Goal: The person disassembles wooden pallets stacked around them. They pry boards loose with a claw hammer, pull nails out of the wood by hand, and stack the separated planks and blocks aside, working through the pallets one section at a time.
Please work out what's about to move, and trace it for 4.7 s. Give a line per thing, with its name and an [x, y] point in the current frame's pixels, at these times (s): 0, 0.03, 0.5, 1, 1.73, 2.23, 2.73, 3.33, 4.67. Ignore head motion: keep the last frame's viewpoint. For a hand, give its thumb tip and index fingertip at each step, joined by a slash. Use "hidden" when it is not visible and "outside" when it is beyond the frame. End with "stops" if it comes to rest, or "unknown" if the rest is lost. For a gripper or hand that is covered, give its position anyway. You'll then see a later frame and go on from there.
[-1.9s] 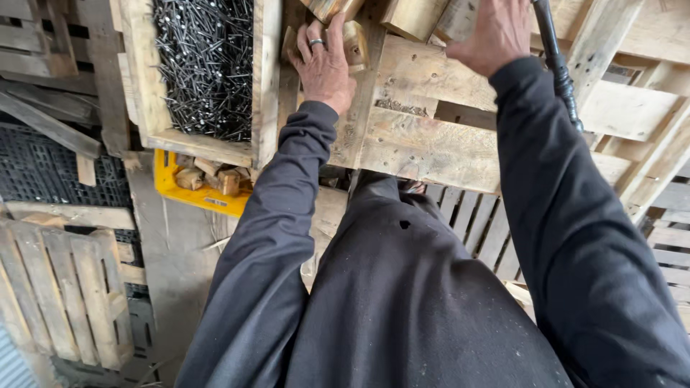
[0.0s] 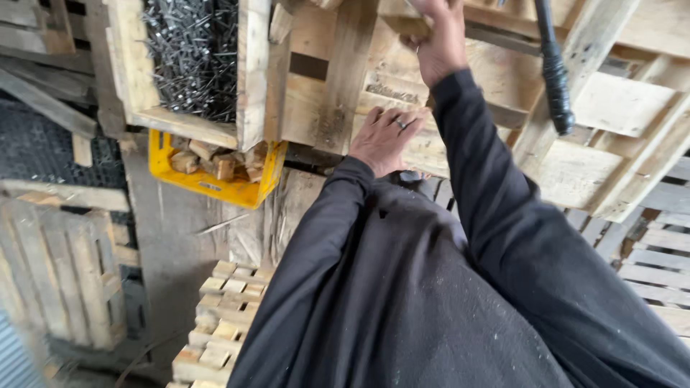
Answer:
pale wooden block with a knot: [372, 123] [374, 119] [362, 124] [357, 124] [356, 119] [357, 119] [358, 124] [359, 130] [348, 126]
pale wooden block: [418, 129] [423, 128] [421, 142] [414, 141] [414, 139] [416, 137] [419, 142] [421, 149] [465, 163]
brownish wooden block: [408, 15] [422, 21] [490, 166] [474, 168] [460, 188] [470, 182] [470, 165] [548, 188] [577, 191]
left hand: [410, 165]/[422, 119] [410, 164]/[423, 118] [397, 164]/[414, 115] [395, 164]/[416, 106] [392, 158]/[407, 111] [396, 157]/[410, 107] unknown
right hand: [429, 5]/outside [441, 17]/outside [489, 181]/[492, 130] [471, 182]/[482, 124] [460, 198]/[463, 184] [473, 190]/[487, 163] [477, 176]/[483, 141] [522, 196]/[566, 170] [581, 208]/[602, 180]

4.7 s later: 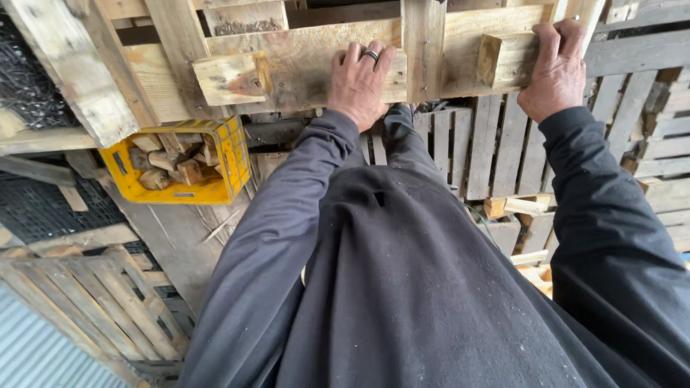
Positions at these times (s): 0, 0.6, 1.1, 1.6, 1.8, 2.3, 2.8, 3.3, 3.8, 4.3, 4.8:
pale wooden block: [377, 75] [384, 71] [384, 71] [390, 77] [388, 71] [394, 59] hidden hidden hidden hidden hidden
brownish wooden block: [511, 60] [521, 47] [529, 50] [529, 50] [529, 50] [529, 50] [529, 50] hidden hidden hidden hidden
long weathered plank: hidden hidden hidden outside outside outside outside [386, 78] [401, 74] [384, 74] [392, 70]
left hand: [372, 92]/[391, 43] [247, 77]/[255, 47] [346, 95]/[302, 11] [433, 59]/[416, 30] [432, 51]/[416, 27] [438, 34]/outside outside [361, 118]/[400, 29] [382, 125]/[398, 25] [465, 99]/[497, 11] [468, 102]/[501, 19]
right hand: [536, 82]/[543, 35] [524, 71]/[546, 13] [499, 97]/outside outside outside outside [381, 37]/outside [560, 83]/[566, 61] [504, 115]/[551, 60] [481, 93]/[503, 30] [479, 95]/[501, 31]

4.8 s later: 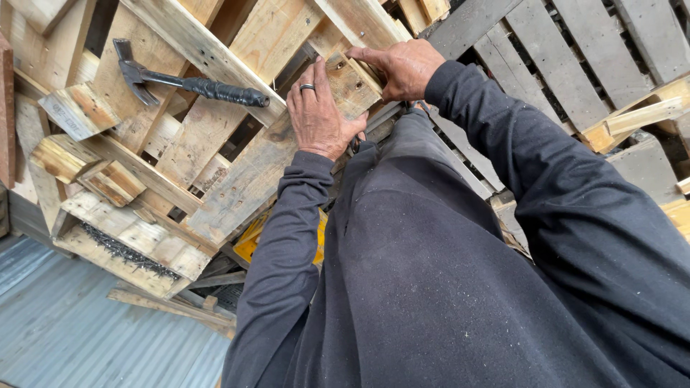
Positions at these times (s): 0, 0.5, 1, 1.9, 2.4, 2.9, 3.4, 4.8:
long weathered plank: [280, 147] [279, 148] [277, 147] [250, 149] stops
left hand: [366, 116]/[318, 57] [372, 113]/[323, 55] [389, 114]/[319, 42] [320, 180]/[309, 174] [185, 238]/[181, 236] [152, 264]/[147, 266] [152, 270]/[145, 274] unknown
right hand: [384, 96]/[351, 45] [385, 104]/[354, 45] [395, 83]/[357, 32] [334, 154]/[315, 148] [271, 174]/[264, 171] [146, 247]/[142, 244] [180, 225]/[158, 227] [161, 226]/[155, 226]

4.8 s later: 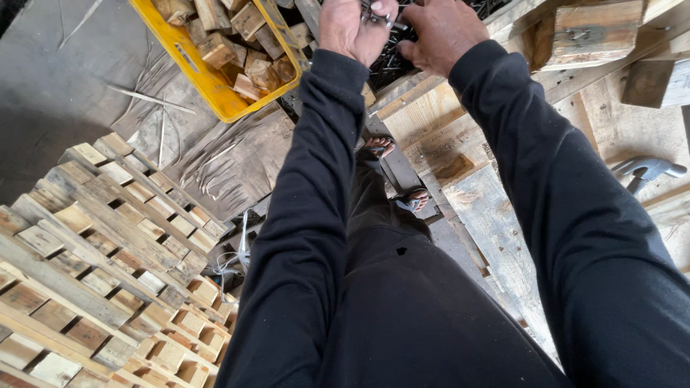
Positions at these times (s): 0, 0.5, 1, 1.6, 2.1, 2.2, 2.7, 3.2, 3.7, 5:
claw hammer with black handle: [634, 189] [634, 189] [634, 189] [634, 189] [634, 189] [634, 189] [634, 189] [634, 189] [634, 189] [605, 254]
handful of nails: [375, 15] [379, 8] [375, 14] [371, 21] [372, 28] [385, 25] [392, 34] [514, 149] [524, 276] [506, 256]
right hand: [409, 38]/[408, 20] [411, 18]/[416, 16] outside/[425, 2] [417, 26]/[417, 21] unknown

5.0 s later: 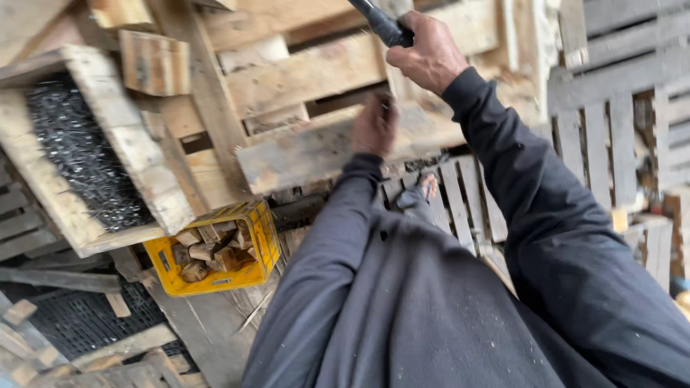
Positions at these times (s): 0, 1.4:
long weathered plank: [361, 140] [392, 138]
claw hammer with black handle: [372, 13] [581, 177]
handful of nails: [384, 108] [493, 116]
left hand: [394, 104]/[389, 99] [504, 121]/[503, 114]
right hand: [398, 54]/[404, 43] [537, 217]/[522, 220]

